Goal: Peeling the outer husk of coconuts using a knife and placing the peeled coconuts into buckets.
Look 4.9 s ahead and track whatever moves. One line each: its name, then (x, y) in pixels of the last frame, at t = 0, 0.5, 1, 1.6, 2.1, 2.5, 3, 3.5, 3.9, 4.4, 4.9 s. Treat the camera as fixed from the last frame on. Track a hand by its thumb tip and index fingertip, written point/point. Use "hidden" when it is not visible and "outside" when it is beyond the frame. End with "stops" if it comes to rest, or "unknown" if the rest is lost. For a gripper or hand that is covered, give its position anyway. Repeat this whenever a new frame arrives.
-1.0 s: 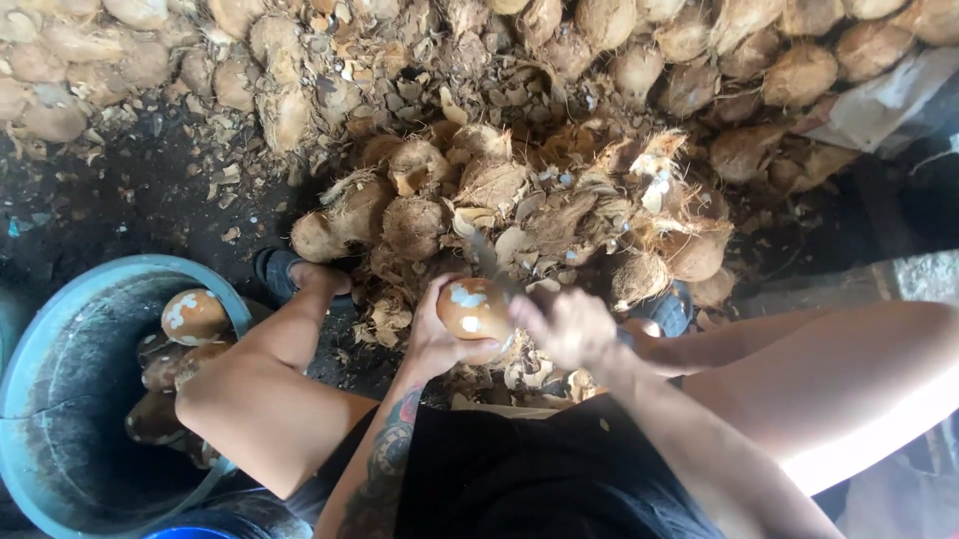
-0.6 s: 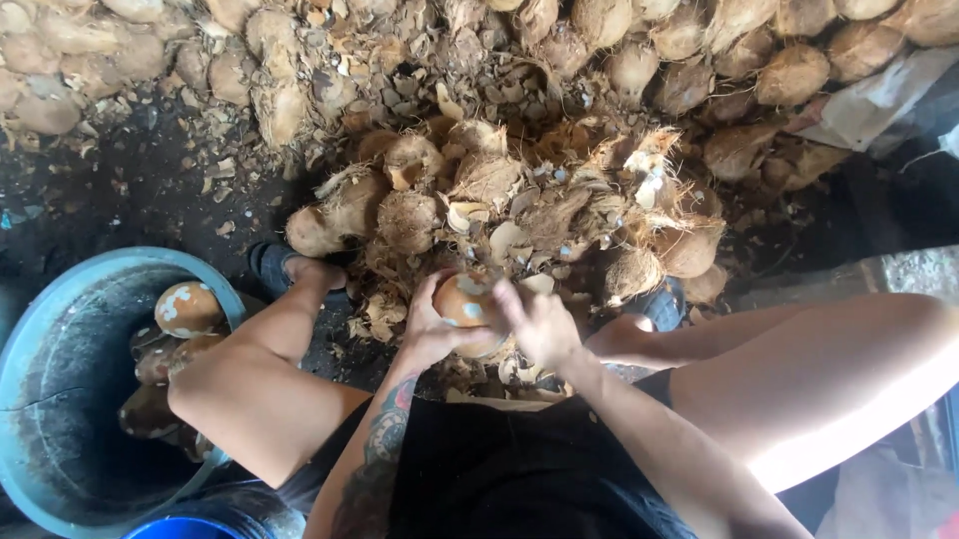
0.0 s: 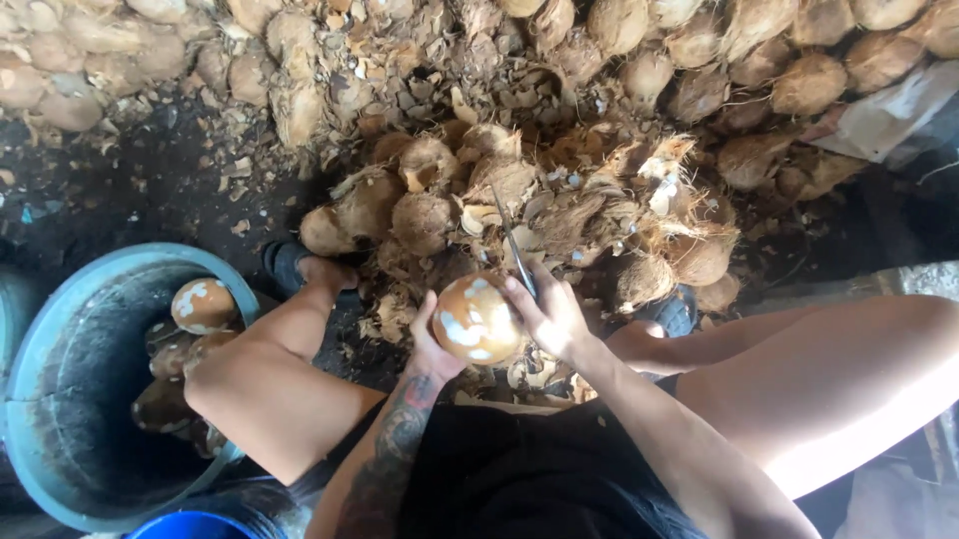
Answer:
peeled coconut with white patches: (478, 319) (457, 295) (455, 297) (444, 298) (447, 292) (462, 300) (455, 312) (464, 308) (458, 302) (455, 292) (443, 289)
large knife: (514, 249) (499, 270) (492, 273) (488, 313) (460, 334) (481, 307) (507, 270) (490, 302) (547, 236) (547, 169) (560, 174)
left hand: (421, 288)/(474, 277) (416, 277)/(447, 268) (408, 285)/(435, 274) (392, 286)/(417, 276) (422, 264)/(420, 285) (433, 276)/(450, 263) (413, 283)/(438, 274) (441, 278)/(459, 258) (402, 277)/(458, 257) (401, 267)/(437, 261) (380, 280)/(418, 264)
right hand: (507, 278)/(511, 292) (512, 322)/(528, 337) (507, 314)/(509, 338) (512, 371)/(521, 346) (492, 373)/(513, 348) (510, 343)/(529, 347) (513, 316)/(533, 344) (514, 354)/(536, 339) (539, 260)/(544, 275) (540, 213)/(564, 185) (544, 208)/(564, 201)

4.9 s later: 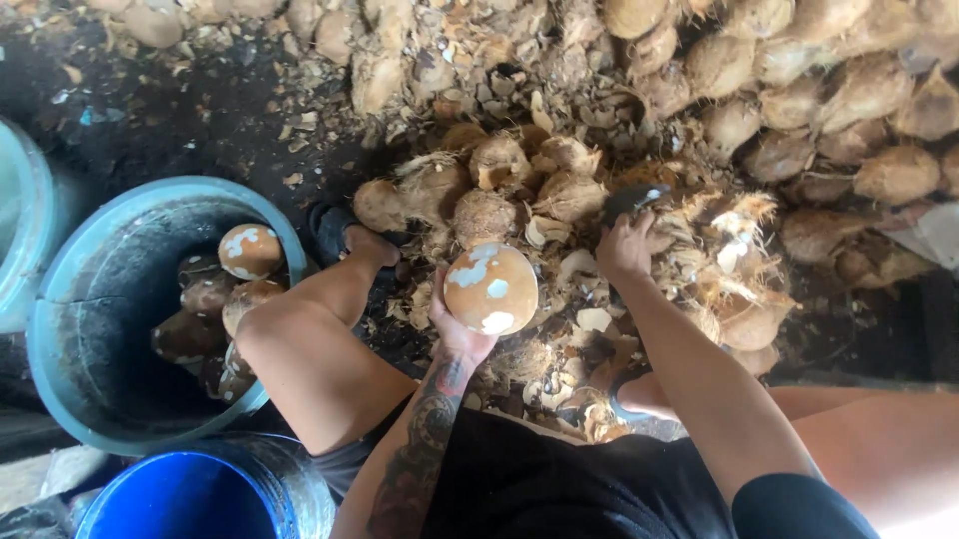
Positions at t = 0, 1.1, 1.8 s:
peeled coconut with white patches: (491, 289) (261, 240) (234, 236)
large knife: (632, 201) (587, 221) hidden
brown peeled coconut: (252, 305) (283, 300) (165, 323)
left hand: (433, 266)/(472, 258) (311, 308)/(270, 275) (153, 314)/(141, 343)
right hand: (602, 229)/(623, 227) (225, 259)/(253, 201) (221, 262)/(254, 207)

